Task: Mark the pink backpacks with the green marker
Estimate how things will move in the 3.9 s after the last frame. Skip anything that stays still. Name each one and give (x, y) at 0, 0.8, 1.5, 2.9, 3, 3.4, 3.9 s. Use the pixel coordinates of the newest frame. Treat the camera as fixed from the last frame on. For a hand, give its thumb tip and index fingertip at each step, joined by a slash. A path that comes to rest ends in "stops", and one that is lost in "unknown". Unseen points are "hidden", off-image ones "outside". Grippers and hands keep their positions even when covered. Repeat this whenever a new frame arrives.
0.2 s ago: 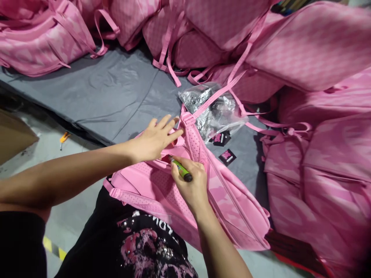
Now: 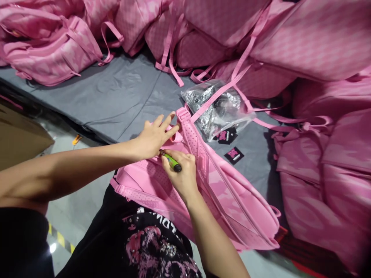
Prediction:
pink patterned backpack: (194, 189) (201, 192) (202, 191) (194, 188) stops
left hand: (160, 150)/(178, 126) (148, 143)/(175, 120) (149, 141)/(175, 120) stops
right hand: (164, 158)/(163, 153) (168, 161)/(167, 154) (158, 156)/(156, 150) stops

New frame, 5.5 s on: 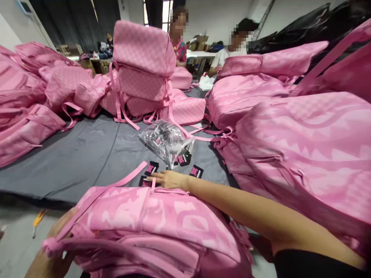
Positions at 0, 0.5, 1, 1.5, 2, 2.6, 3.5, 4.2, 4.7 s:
pink patterned backpack: hidden hidden (170, 241) (172, 236) (166, 231) (167, 238) (147, 248) (147, 240) (154, 240)
green marker: hidden (178, 178) (191, 170) (202, 163) (209, 156) (198, 165) (129, 210) (109, 200) (117, 196)
black and pink tag: (196, 171) (196, 171) (198, 167) (201, 162) (203, 157) (183, 160) (127, 207) hidden hidden
right hand: (158, 185)/(151, 186) (162, 190)/(151, 187) (206, 171)/(196, 157) (195, 168)/(200, 164) (199, 156)/(203, 161) (181, 165)/(182, 163) (127, 210)/(133, 212) (114, 204)/(115, 201) (113, 201)/(117, 200)

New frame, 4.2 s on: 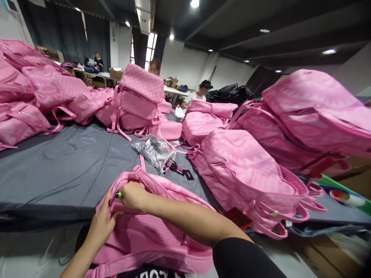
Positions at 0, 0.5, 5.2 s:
pink patterned backpack: (154, 224) (161, 221) hidden
pink patterned backpack: (246, 171) (246, 171) (110, 200)
green marker: (119, 195) (127, 190) outside
left hand: (120, 207)/(112, 188) (121, 207)/(114, 188) (71, 194)/(47, 186)
right hand: (126, 197)/(125, 196) (125, 194)/(126, 195) outside

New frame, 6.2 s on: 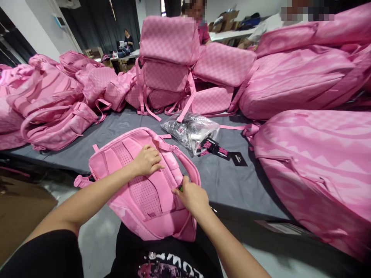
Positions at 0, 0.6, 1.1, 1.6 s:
pink patterned backpack: (148, 185) (154, 184) (162, 184) (160, 178)
green marker: (180, 188) (194, 191) (220, 204) (209, 170)
left hand: (163, 165)/(155, 161) (166, 160)/(157, 157) (178, 174)/(173, 160) (181, 170)/(176, 167)
right hand: (175, 189)/(183, 185) (186, 192)/(192, 194) (207, 197)/(211, 202) (201, 166)/(199, 164)

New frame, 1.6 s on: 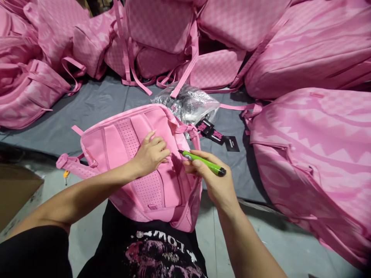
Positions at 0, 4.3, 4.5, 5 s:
pink patterned backpack: (145, 166) (145, 175) (157, 179) (166, 195)
green marker: (203, 162) hidden (169, 178) (179, 178)
left hand: (170, 157)/(164, 154) (153, 150)/(166, 121) (154, 154)/(165, 121) (160, 155)/(174, 126)

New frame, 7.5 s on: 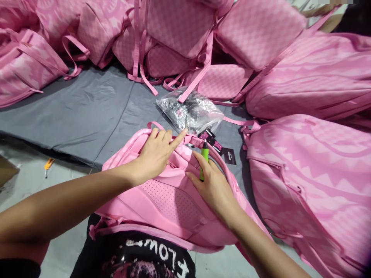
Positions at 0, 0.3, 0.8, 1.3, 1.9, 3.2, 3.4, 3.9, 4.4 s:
pink patterned backpack: (174, 197) (172, 196) (170, 194) (180, 203) (192, 218) (192, 208) (193, 206) (183, 205) (177, 204)
green marker: (204, 161) (198, 144) (197, 145) (190, 170) (153, 193) (166, 173) (170, 158) hidden hidden
left hand: (169, 158)/(185, 129) (170, 157)/(183, 131) (167, 154)/(183, 132) (147, 157)/(166, 118) (149, 159)/(172, 125) (137, 155)/(153, 124) (137, 154)/(153, 124) stops
right hand: (190, 170)/(191, 152) (179, 162)/(188, 141) (179, 163)/(183, 138) (177, 179)/(169, 170) (153, 211)/(142, 209) (166, 180)/(171, 160) (175, 168)/(170, 152) (157, 166)/(150, 167) (156, 164)/(151, 164)

